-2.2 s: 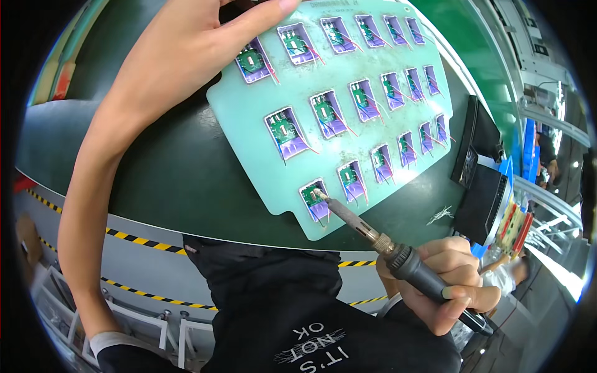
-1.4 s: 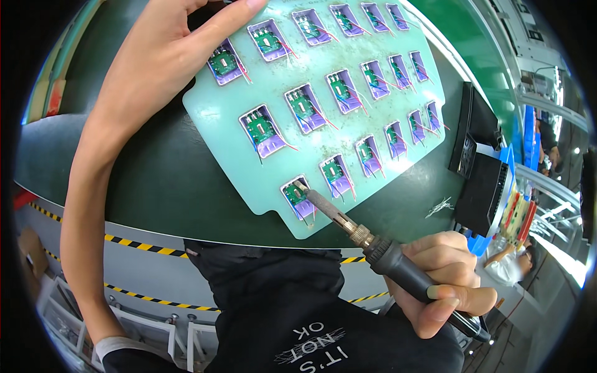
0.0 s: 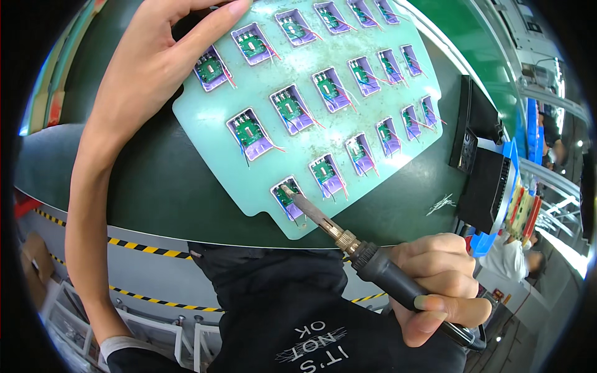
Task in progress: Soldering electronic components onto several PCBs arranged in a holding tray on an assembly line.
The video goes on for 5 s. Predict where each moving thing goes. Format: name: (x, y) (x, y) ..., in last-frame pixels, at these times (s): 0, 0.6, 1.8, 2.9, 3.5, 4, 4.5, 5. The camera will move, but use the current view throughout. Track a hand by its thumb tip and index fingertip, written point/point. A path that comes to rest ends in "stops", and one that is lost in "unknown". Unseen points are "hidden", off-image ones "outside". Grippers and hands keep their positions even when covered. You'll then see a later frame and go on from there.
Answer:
black-handled soldering iron: (371, 261) (369, 256) (384, 280) (428, 265) (411, 256) (409, 255) (410, 259) (415, 271)
mint green PCB holding tray: (312, 99) (311, 99) (302, 81) (297, 83) (314, 91) (308, 93) stops
left hand: outside outside outside outside outside (216, 4)/outside (216, 10)/(242, 1) (214, 12)/(239, 4)
right hand: (417, 334)/(441, 298) (423, 330)/(439, 294) (454, 360)/(462, 314) (495, 330)/(494, 298) (461, 333)/(485, 291) (461, 333)/(484, 293) (463, 331)/(484, 293) (481, 334)/(485, 304)

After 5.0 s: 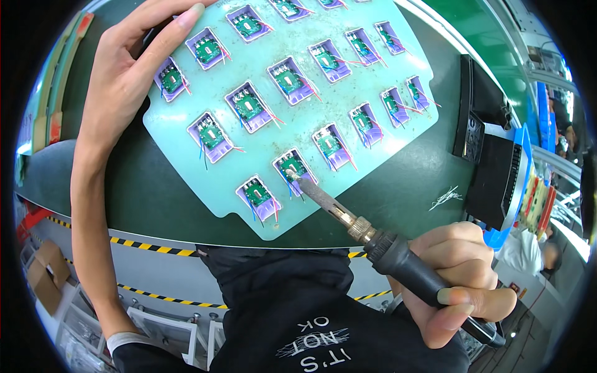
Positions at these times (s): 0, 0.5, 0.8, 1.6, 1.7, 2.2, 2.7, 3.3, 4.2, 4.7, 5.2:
black-handled soldering iron: (389, 254) (381, 250) (379, 246) (374, 247) (373, 247) (373, 245) (400, 260) (480, 238) (388, 245) (376, 241) (372, 240)
mint green PCB holding tray: (286, 86) (284, 91) (284, 91) (282, 91) (280, 92) (282, 92) (278, 83) (275, 73) (289, 86) stops
right hand: (453, 328)/(462, 295) (436, 336)/(452, 298) (433, 334)/(450, 297) (428, 339)/(445, 299) (428, 340)/(445, 299) (429, 338)/(447, 296) (454, 343)/(463, 307) (527, 289)/(510, 282) (442, 320)/(457, 285) (423, 313)/(445, 281) (415, 316)/(443, 283)

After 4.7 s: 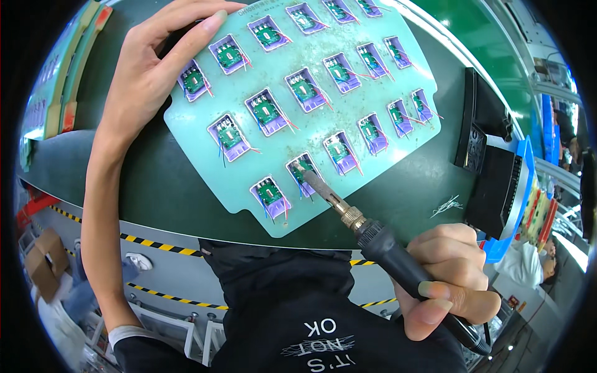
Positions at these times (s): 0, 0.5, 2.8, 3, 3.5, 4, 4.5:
black-handled soldering iron: (377, 242) (374, 241) (487, 221) (484, 227) (466, 220) (387, 239) (379, 239)
mint green PCB holding tray: (301, 93) (302, 94) (292, 117) (281, 115) (285, 102) (290, 99) (281, 101)
left hand: (219, 24)/(240, 15) (218, 24)/(238, 16) (228, 24)/(243, 16) (210, 23)/(227, 16) (214, 6)/(231, 4) outside outside
right hand: (419, 312)/(441, 284) (411, 315)/(439, 285) (526, 272)/(517, 257) (520, 280)/(512, 265) (508, 286)/(505, 271) (446, 309)/(460, 295) (435, 310)/(452, 297)

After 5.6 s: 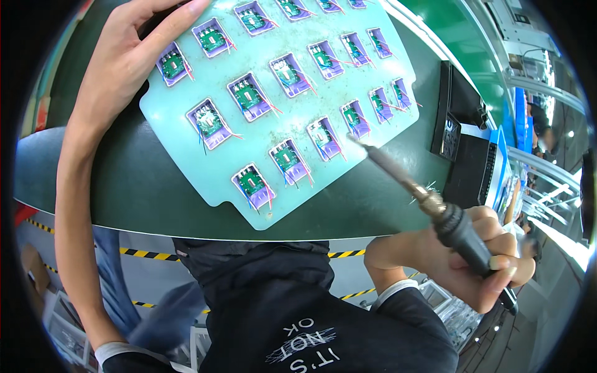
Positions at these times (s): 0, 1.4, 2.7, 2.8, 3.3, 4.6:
black-handled soldering iron: (451, 225) (464, 222) (371, 224) (372, 225) (385, 236) (435, 212)
mint green PCB holding tray: (275, 86) (261, 70) (279, 91) (279, 92) (276, 93) (297, 73)
left hand: outside (186, 5)/outside outside (205, 8)/(228, 2) (200, 11)/(223, 4) outside
right hand: (508, 279)/(494, 264) (506, 259)/(497, 248) (429, 300)/(448, 257) (436, 295)/(445, 262) (445, 305)/(453, 265) (485, 264)/(484, 243)

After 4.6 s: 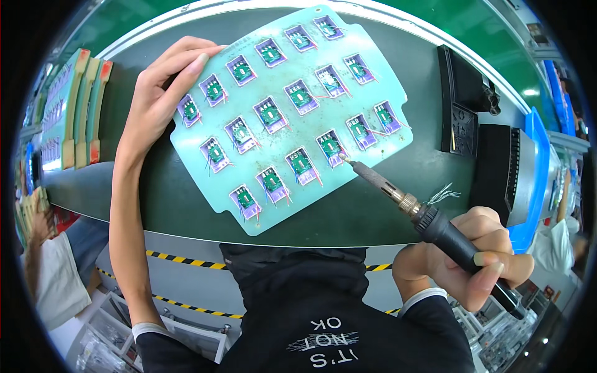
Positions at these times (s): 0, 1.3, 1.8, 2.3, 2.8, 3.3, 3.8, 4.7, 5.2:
black-handled soldering iron: (429, 222) (396, 228) (388, 226) (384, 223) (387, 224) (382, 219) (382, 221) (378, 221) (378, 218)
mint green PCB holding tray: (285, 105) (298, 119) (300, 118) (300, 119) (299, 118) (299, 119) (299, 119) (298, 118) (288, 114)
left hand: (204, 63)/(222, 55) (224, 60)/(240, 56) stops
right hand: (493, 285)/(498, 257) (450, 281)/(460, 263) (441, 284)/(455, 265) (439, 278)/(452, 258) (432, 291)/(456, 261) (430, 278)/(440, 258) (429, 284)/(448, 258) (429, 282)/(442, 258) (426, 279)/(441, 253)

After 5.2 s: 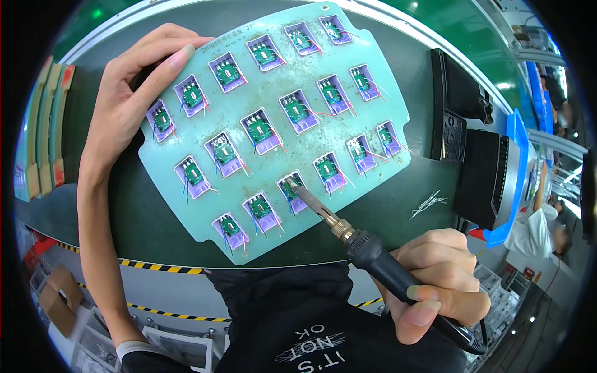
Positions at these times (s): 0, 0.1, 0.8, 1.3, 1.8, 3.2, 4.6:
black-handled soldering iron: (366, 250) (367, 250) (486, 212) (457, 209) (422, 236) (399, 232) (383, 227)
mint green PCB holding tray: (261, 120) (258, 119) (244, 113) (225, 108) (241, 109) (263, 119) hidden
right hand: (415, 315)/(430, 285) (417, 317)/(436, 287) (519, 258)/(501, 261) (502, 251)/(480, 256) (473, 285)/(473, 269) (454, 296)/(446, 277) (447, 283)/(433, 266)

